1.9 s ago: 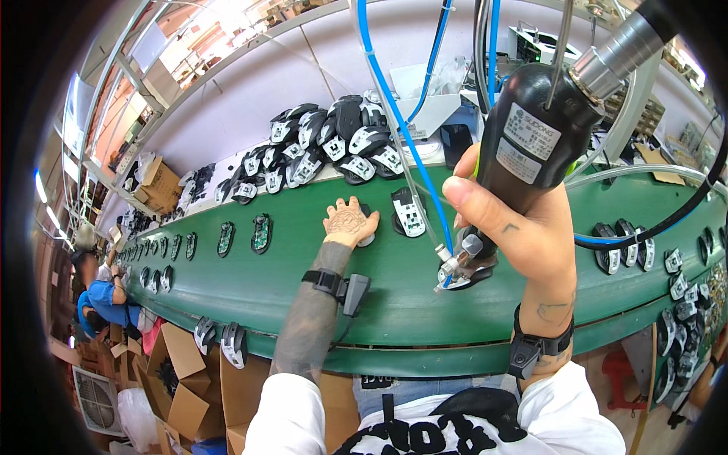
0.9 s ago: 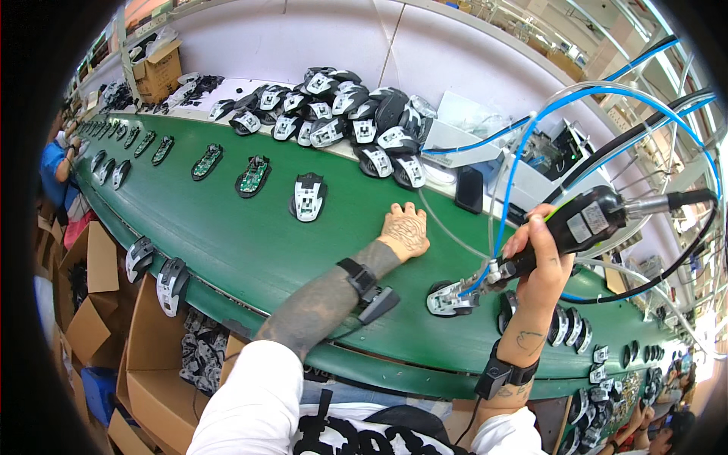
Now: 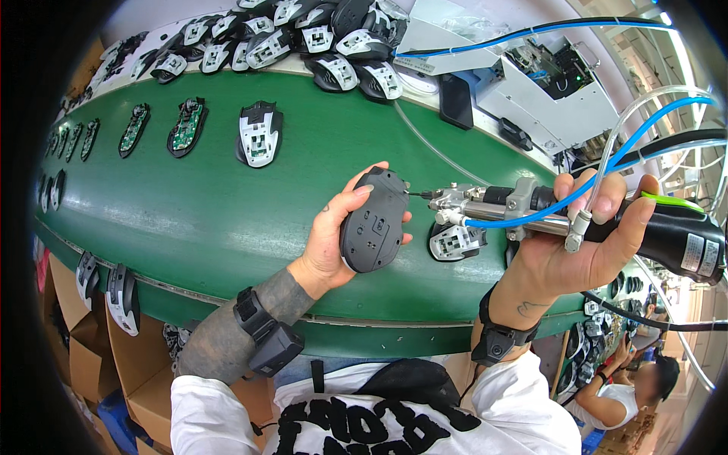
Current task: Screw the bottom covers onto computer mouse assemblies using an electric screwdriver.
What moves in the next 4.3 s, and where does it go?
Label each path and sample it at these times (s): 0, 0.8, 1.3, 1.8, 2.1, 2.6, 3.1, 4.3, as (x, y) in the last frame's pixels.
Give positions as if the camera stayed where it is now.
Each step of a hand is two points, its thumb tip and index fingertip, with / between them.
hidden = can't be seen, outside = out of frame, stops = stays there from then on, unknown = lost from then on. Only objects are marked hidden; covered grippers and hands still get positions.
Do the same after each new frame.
black and green electric screwdriver: (609, 222) (615, 237) (618, 240) (617, 232) (615, 236) (605, 219) (619, 247) (634, 248)
black and silver computer mouse: (374, 221) (348, 186) (348, 186) (361, 196) (372, 210) (377, 215) (370, 221) (379, 184)
left hand: (364, 188)/(388, 168) (394, 226)/(396, 214) (399, 232)/(398, 222) (372, 221)/(363, 175) (366, 181)/(381, 161) (363, 180)/(395, 162) (364, 188)/(388, 177) (382, 158)/(380, 133)
right hand: (650, 214)/(647, 167) (659, 246)/(649, 176) (661, 258)/(656, 183) (658, 232)/(650, 167) (658, 242)/(654, 184) (667, 235)/(654, 193) (676, 274)/(675, 228) (672, 251)/(672, 203)

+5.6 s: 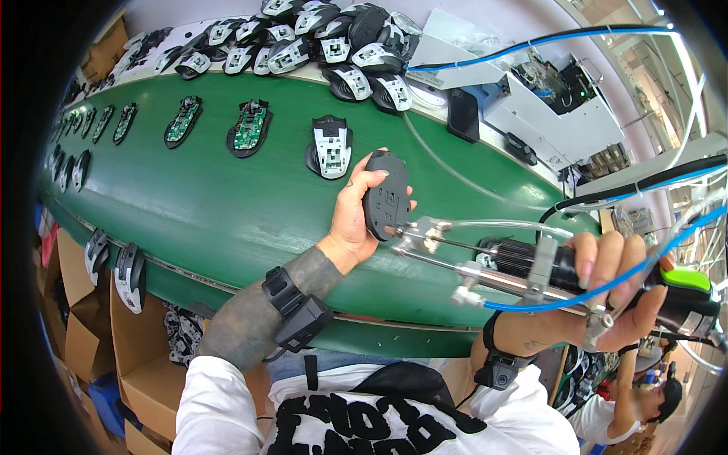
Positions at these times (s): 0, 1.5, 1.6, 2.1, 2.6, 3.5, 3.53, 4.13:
black and green electric screwdriver: (603, 279) (630, 287) (635, 273) (643, 270) (647, 271) (640, 267) (640, 270) (609, 290)
black and silver computer mouse: (387, 196) (428, 245) stops
black and silver computer mouse: (330, 148) (330, 148) (336, 150) (399, 179) (415, 224) (412, 234) (411, 233) (362, 181)
left hand: (380, 174)/(387, 152) (360, 172)/(351, 132) (360, 179)/(351, 139) (364, 160)/(381, 141) (383, 185)/(406, 165) (397, 195)/(424, 189) (398, 195)/(422, 186) (347, 150)/(365, 129)
right hand: (662, 299)/(673, 248) (661, 295)/(668, 233) (654, 279)/(657, 213) (658, 263)/(669, 214) (656, 274)/(676, 228) (657, 250)/(660, 217) (658, 254)/(662, 219) (648, 300)/(664, 244)

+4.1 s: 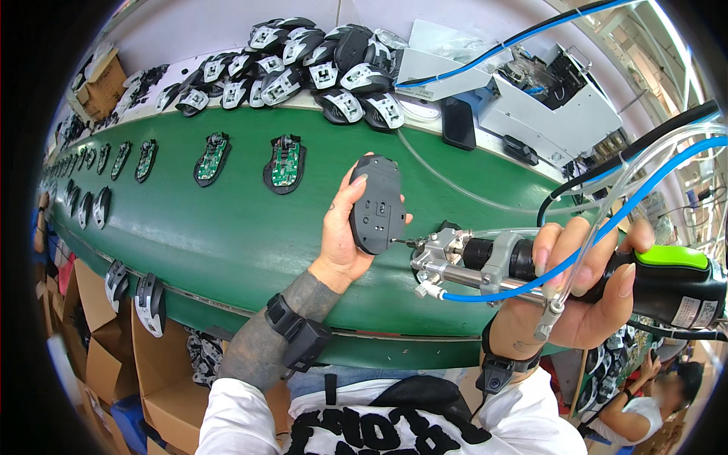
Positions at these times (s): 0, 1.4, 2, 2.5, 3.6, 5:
black and green electric screwdriver: (597, 273) (576, 279) (593, 233) (602, 245) (607, 231) (599, 230)
black and silver computer mouse: (377, 205) (387, 219) (423, 243) stops
black and silver mouse shell: (116, 286) (116, 286) (116, 286) (116, 286) (116, 286) (245, 165)
left hand: (361, 179)/(374, 157) (376, 194)/(385, 178) (403, 409)/(304, 287) (313, 402)/(287, 383) (333, 166)/(317, 143) (264, 151)/(252, 131)
right hand: (635, 277)/(645, 223) (627, 289)/(633, 234) (616, 213)/(625, 166) (608, 229)/(619, 171) (615, 219)/(616, 158) (605, 215)/(603, 158)

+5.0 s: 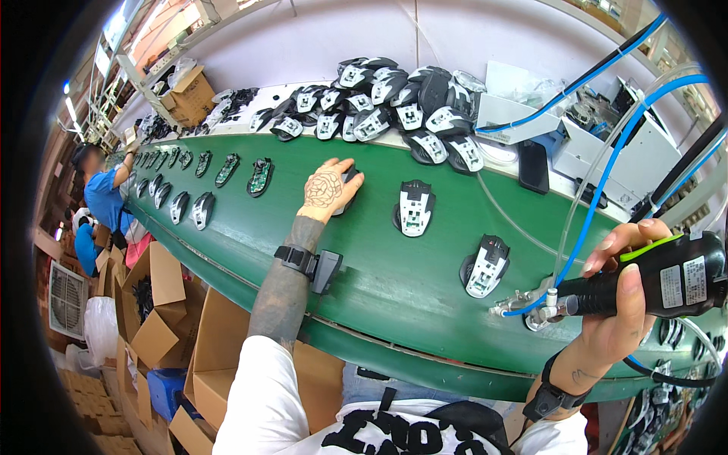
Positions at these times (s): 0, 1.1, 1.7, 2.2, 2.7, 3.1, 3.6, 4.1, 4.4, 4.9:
black and green electric screwdriver: (637, 284) (631, 398) (631, 398) (631, 398) (645, 327) (637, 285) (639, 303) (646, 304) (635, 299) (644, 310)
black and silver mouse shell: (414, 208) (414, 208) (414, 208) (414, 208) (450, 220) (455, 312) (445, 255) (456, 283) (468, 288) (463, 289)
black and silver mouse shell: (341, 189) (359, 202) stops
left hand: (360, 178)/(348, 158) (411, 190)/(412, 176) (419, 177)/(418, 170) (425, 197)/(415, 181) (452, 199)/(463, 197) (425, 293)/(454, 278) (433, 229)/(452, 208) (454, 259)/(476, 238) (465, 263)/(487, 244) (464, 264)/(482, 246)
right hand: (632, 275)/(644, 215) (327, 296)/(353, 285) (334, 306)/(359, 283) (380, 403)/(394, 356) (630, 319)/(668, 259) (656, 257)/(650, 227) (691, 297)/(680, 254) (694, 307)/(686, 262) (693, 317)/(689, 262) (692, 324)/(695, 269)

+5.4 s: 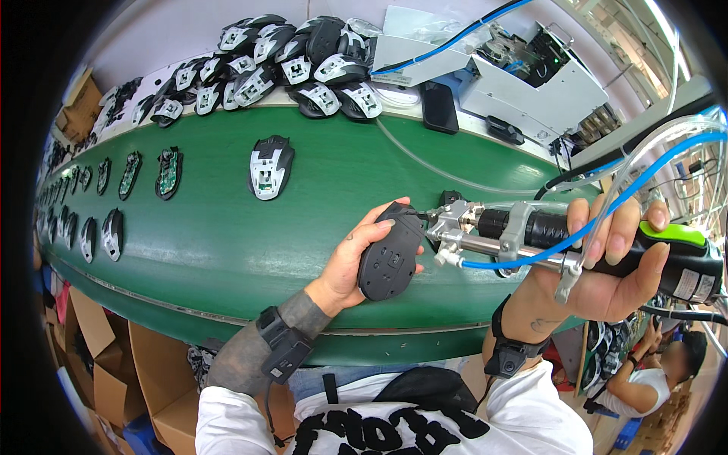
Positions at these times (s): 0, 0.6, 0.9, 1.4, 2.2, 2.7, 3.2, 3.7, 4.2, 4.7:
black and green electric screwdriver: (609, 241) (590, 264) (582, 261) (610, 272) (577, 277) (602, 166) (535, 76) (524, 92) (533, 103) (536, 120)
black and silver mouse shell: (390, 251) (344, 208) (348, 210) (350, 210) (358, 224) (453, 238) stops
black and silver mouse shell: (271, 167) (271, 167) (271, 167) (271, 167) (271, 167) (265, 168) (286, 179) stops
left hand: (389, 222)/(407, 200) (328, 178)/(344, 156) (332, 180)/(350, 158) (342, 182)/(348, 168) (348, 193)/(358, 172) (282, 177)/(277, 143) (521, 333)/(495, 291) (511, 330)/(483, 302) (496, 341)/(474, 306) (500, 344)/(478, 309)
right hand: (666, 255)/(663, 206) (662, 282)/(658, 216) (655, 281)/(648, 214) (684, 299)/(690, 236) (648, 315)/(644, 249) (598, 158)/(568, 114) (508, 72)/(516, 68) (502, 84)/(527, 80) (508, 106)/(511, 94) (510, 120)/(515, 100)

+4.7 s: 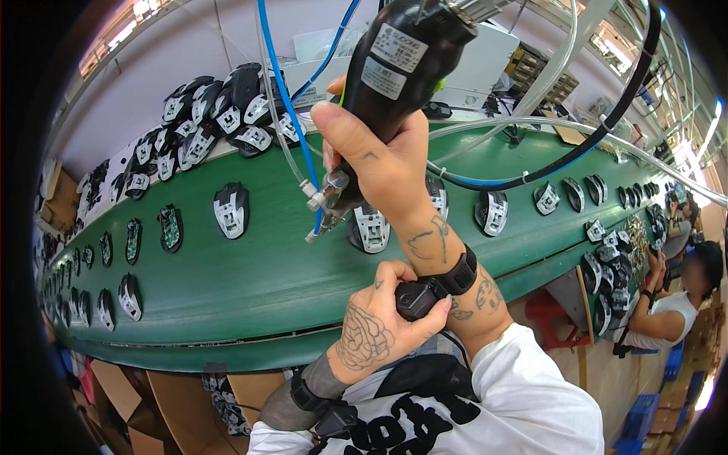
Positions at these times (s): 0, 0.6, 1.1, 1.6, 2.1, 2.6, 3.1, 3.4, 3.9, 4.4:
black and green electric screwdriver: (381, 97) (453, 94) (469, 118) (470, 138) (480, 147) (478, 140) (502, 143) (467, 133) (494, 137) (438, 164)
black and silver mouse shell: (231, 210) (231, 210) (259, 200) (285, 227) (283, 231) (286, 230) (289, 224) (298, 230) (291, 230) (253, 213)
left hand: (443, 302)/(408, 273) (366, 270)/(338, 247) (275, 173)/(276, 169) (291, 212)/(302, 183) (293, 217)/(309, 188) (292, 217)/(312, 188) (288, 204)/(301, 186) (300, 213)/(319, 192) (305, 212)/(321, 190) (247, 196)/(262, 173)
right hand: (315, 117)/(332, 97) (411, 87)/(406, 68) (455, 92)/(445, 60) (526, 119)/(492, 73) (559, 127)/(525, 74) (557, 126)/(518, 68) (581, 137)/(531, 81) (551, 125)/(512, 60) (577, 127)/(543, 57) (532, 141)/(494, 60)

